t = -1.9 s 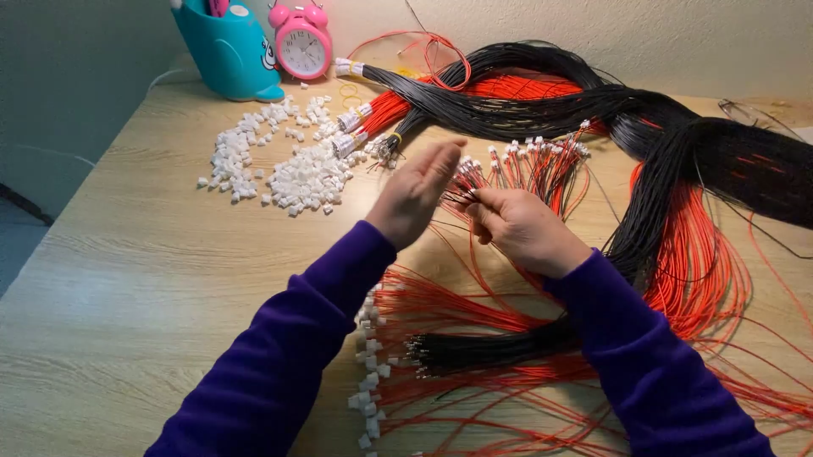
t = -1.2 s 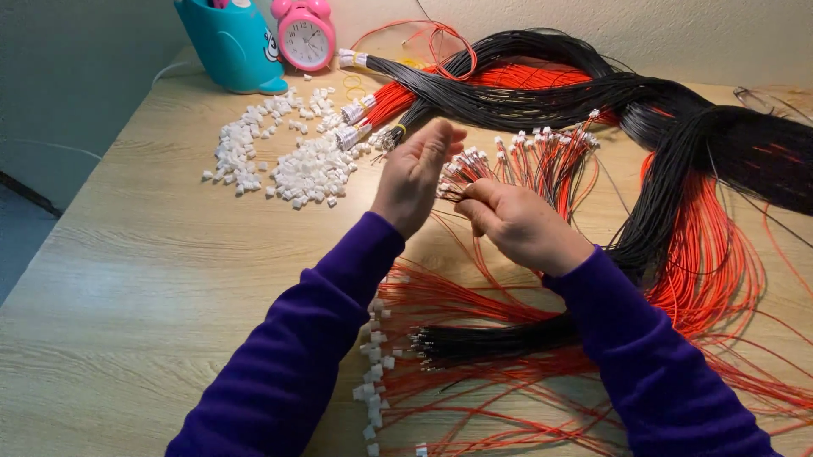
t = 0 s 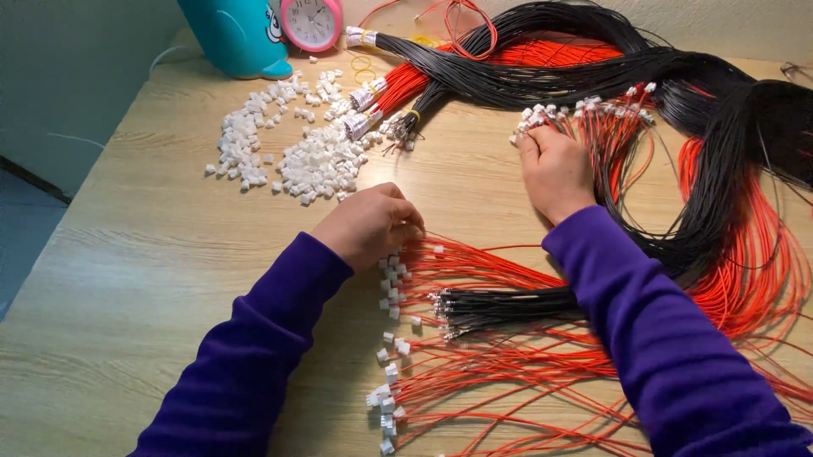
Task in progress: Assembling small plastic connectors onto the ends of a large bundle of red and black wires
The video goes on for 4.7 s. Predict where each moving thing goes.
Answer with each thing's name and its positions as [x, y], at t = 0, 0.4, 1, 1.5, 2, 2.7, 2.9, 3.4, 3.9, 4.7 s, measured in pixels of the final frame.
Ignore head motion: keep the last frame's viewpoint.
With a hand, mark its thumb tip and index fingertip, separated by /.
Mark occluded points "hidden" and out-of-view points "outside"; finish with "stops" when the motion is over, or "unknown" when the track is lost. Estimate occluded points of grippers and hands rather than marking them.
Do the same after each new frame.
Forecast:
bunch of red and black wires with white connectors: [539, 123] [553, 123] [557, 146] [557, 146] [557, 146] hidden hidden hidden hidden hidden
small bunch of black wires: hidden hidden [507, 230] [501, 203] [508, 188] [497, 166] [499, 164] [495, 166] [498, 166] [497, 173]
red wire with white connector: [470, 254] [470, 254] [472, 232] [474, 215] [480, 196] [483, 187] [484, 188] [480, 181] stops
left hand: [414, 231]/[415, 228] [437, 228]/[430, 226] [434, 253]/[430, 228] [435, 261]/[436, 246] [467, 177]/[467, 174] [475, 176]/[474, 173] [475, 175]/[474, 177] [469, 167]/[472, 171] [469, 167]/[473, 170] [479, 172]/[477, 175]
right hand: [523, 136]/[522, 144] [533, 138]/[533, 142] [503, 250]/[495, 239] [500, 229]/[511, 222] [498, 210]/[503, 210] [488, 166]/[491, 188] [483, 175]/[487, 178] [486, 173]/[484, 175] [488, 173]/[487, 175] [483, 179]/[484, 178]

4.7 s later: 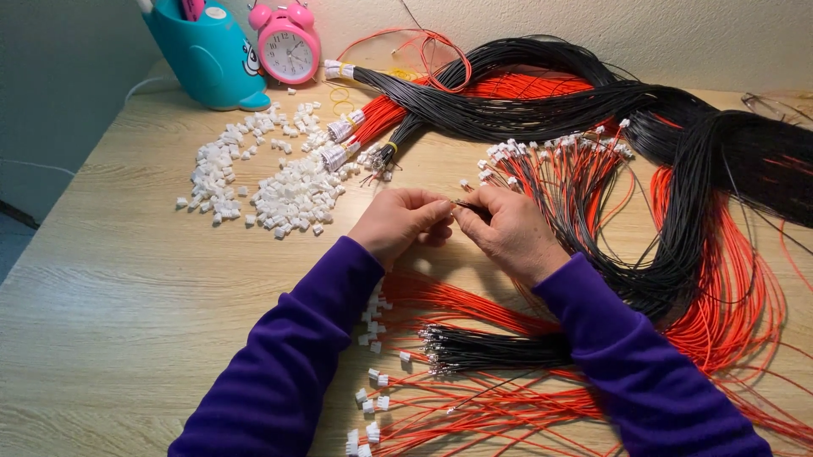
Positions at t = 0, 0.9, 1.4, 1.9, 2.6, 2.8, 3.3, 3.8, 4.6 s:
small bunch of black wires: [473, 207] [473, 195] [480, 195] [459, 219] [463, 215] [471, 209] [469, 205] [464, 204] [469, 211]
red wire with white connector: hidden hidden hidden hidden [414, 254] [446, 247] [467, 239] [471, 243] [476, 256]
left hand: [455, 205]/[454, 207] [458, 195]/[459, 183] [442, 204]/[445, 194] [390, 265]/[397, 255] [383, 240]/[386, 235] [412, 227]/[418, 219] [439, 215]/[436, 200] [440, 217]/[435, 205] [445, 225]/[440, 208]
right hand: [458, 213]/[459, 212] [460, 204]/[459, 208] [462, 204]/[466, 208] [454, 227]/[455, 235] [459, 226]/[458, 233] [465, 217]/[463, 223] [460, 212]/[461, 219] [458, 211]/[461, 222] [459, 215]/[455, 217]

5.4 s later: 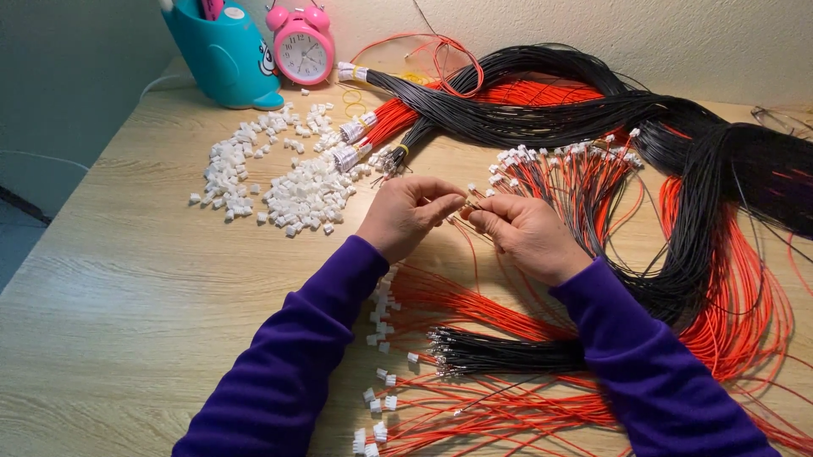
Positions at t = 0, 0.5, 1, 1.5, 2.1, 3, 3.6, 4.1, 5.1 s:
small bunch of black wires: [480, 204] [466, 230] [471, 226] [473, 216] [471, 214] [481, 219] [484, 216] [482, 209] [485, 210]
red wire with white connector: [471, 250] [475, 271] [476, 275] hidden hidden hidden hidden hidden hidden
red wire with white connector: hidden hidden [419, 273] [471, 252] stops
left hand: [462, 201]/[465, 189] [418, 237]/[421, 224] [398, 268]/[403, 258] [432, 236]/[436, 222] [444, 223]/[448, 211] [448, 223]/[452, 212] [453, 223]/[456, 213] [451, 220]/[454, 210] [449, 220]/[453, 207]
right hand: [467, 208]/[466, 219] [459, 244]/[454, 246] [462, 243]/[459, 250] [466, 225]/[463, 231] [461, 227]/[459, 229] [466, 228]/[470, 231] [466, 226]/[467, 228] stops

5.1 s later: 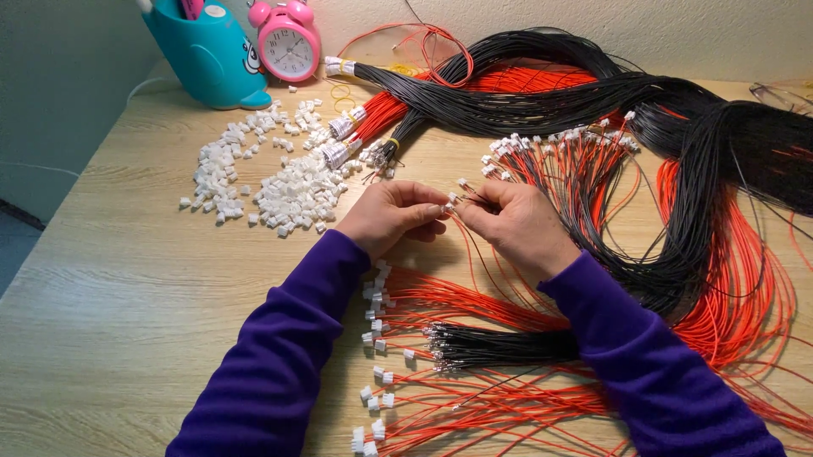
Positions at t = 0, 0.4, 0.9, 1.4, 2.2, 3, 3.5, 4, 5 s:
small bunch of black wires: [478, 201] [479, 200] [480, 201] [477, 204] [470, 197] [474, 189] [478, 184] [483, 186] [481, 199]
left hand: [443, 212]/[447, 199] [443, 211]/[446, 199] [445, 211]/[449, 199] [450, 216]/[452, 204] [453, 207]/[454, 180] [449, 196]/[454, 191] [451, 193]/[456, 191] [453, 198]/[454, 196] [373, 270]/[389, 257]
right hand: [462, 213]/[466, 221] [460, 215]/[465, 220] [456, 218]/[463, 222] [460, 215]/[462, 220] [463, 205]/[454, 213] [464, 193]/[462, 209] [468, 186]/[467, 202] [456, 204]/[466, 201] [468, 212]/[472, 216]

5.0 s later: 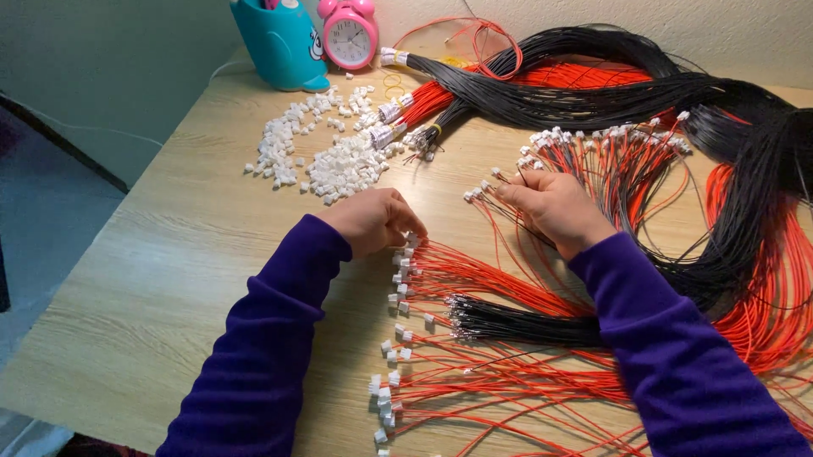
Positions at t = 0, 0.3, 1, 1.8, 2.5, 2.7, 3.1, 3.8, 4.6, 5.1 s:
small bunch of black wires: [513, 183] [511, 183] [507, 177] [507, 178] [507, 179] [511, 176] [511, 178] [511, 181] [475, 196] [494, 195]
red wire with white connector: [445, 248] [457, 248] [491, 230] [493, 231] [493, 231] [492, 232] [492, 231] [493, 233] [466, 208] [505, 248]
left hand: [405, 242]/[421, 232] [415, 239]/[428, 229] [476, 175]/[481, 169] [480, 182]/[488, 176] [479, 185]/[487, 179] [476, 182]/[484, 179] [479, 183]/[488, 180] [486, 188]/[490, 183] [470, 190]/[476, 175] [409, 234]/[427, 231]
right hand: [499, 194]/[502, 199] [498, 195]/[500, 196] [494, 188]/[497, 189] [494, 194]/[498, 199] [496, 194]/[500, 204] [504, 191]/[505, 204] [495, 196]/[504, 205] [498, 199]/[501, 204] [473, 209]/[464, 215] [489, 208]/[486, 219]

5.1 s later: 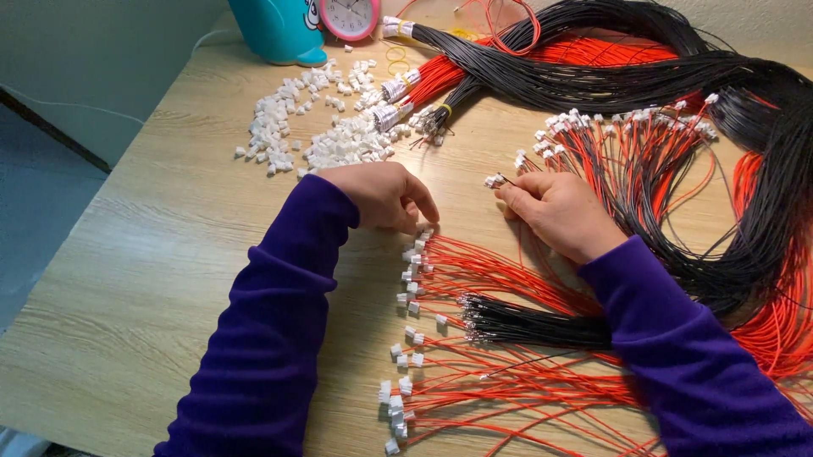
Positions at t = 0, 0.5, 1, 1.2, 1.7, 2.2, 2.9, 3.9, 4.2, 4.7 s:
small bunch of black wires: [508, 182] [506, 180] [517, 169] [517, 172] [526, 168] [523, 166] [517, 169] [508, 176] stops
red wire with white connector: [457, 241] [466, 222] [508, 220] [509, 218] [511, 217] [511, 216] [514, 224] hidden hidden hidden
red wire with white connector: hidden hidden hidden hidden hidden hidden hidden [464, 245] [471, 247] [498, 215]
left hand: [415, 224]/[435, 220] [422, 208]/[434, 201] [478, 183]/[485, 167] [480, 184]/[485, 164] [478, 183]/[483, 165] [481, 182]/[484, 164] [489, 185]/[490, 166] [441, 243]/[446, 232] [440, 241]/[441, 232] [468, 202]/[475, 203]
right hand: [503, 196]/[499, 208] [502, 194]/[494, 204] [503, 180]/[502, 177] [504, 184]/[503, 183] [502, 181]/[505, 180] [504, 182]/[505, 178] [502, 185]/[504, 184] [502, 184]/[496, 179] [505, 184]/[495, 182] [505, 184]/[490, 185]

